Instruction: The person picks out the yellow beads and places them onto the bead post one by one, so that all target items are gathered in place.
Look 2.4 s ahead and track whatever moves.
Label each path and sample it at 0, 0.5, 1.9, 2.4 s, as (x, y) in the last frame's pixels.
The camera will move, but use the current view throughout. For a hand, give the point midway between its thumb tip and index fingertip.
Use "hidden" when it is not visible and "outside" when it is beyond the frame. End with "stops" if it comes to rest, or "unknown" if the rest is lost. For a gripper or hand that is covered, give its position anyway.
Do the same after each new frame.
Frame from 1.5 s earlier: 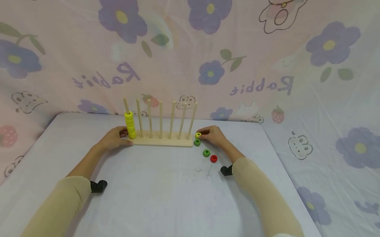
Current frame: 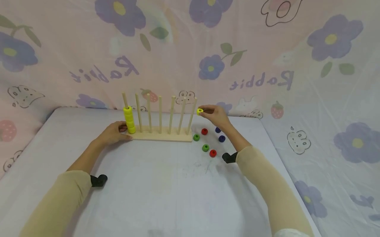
yellow bead: (200, 111) (200, 100) (173, 86) (155, 85)
right hand: (201, 111) (201, 99) (173, 86) (155, 84)

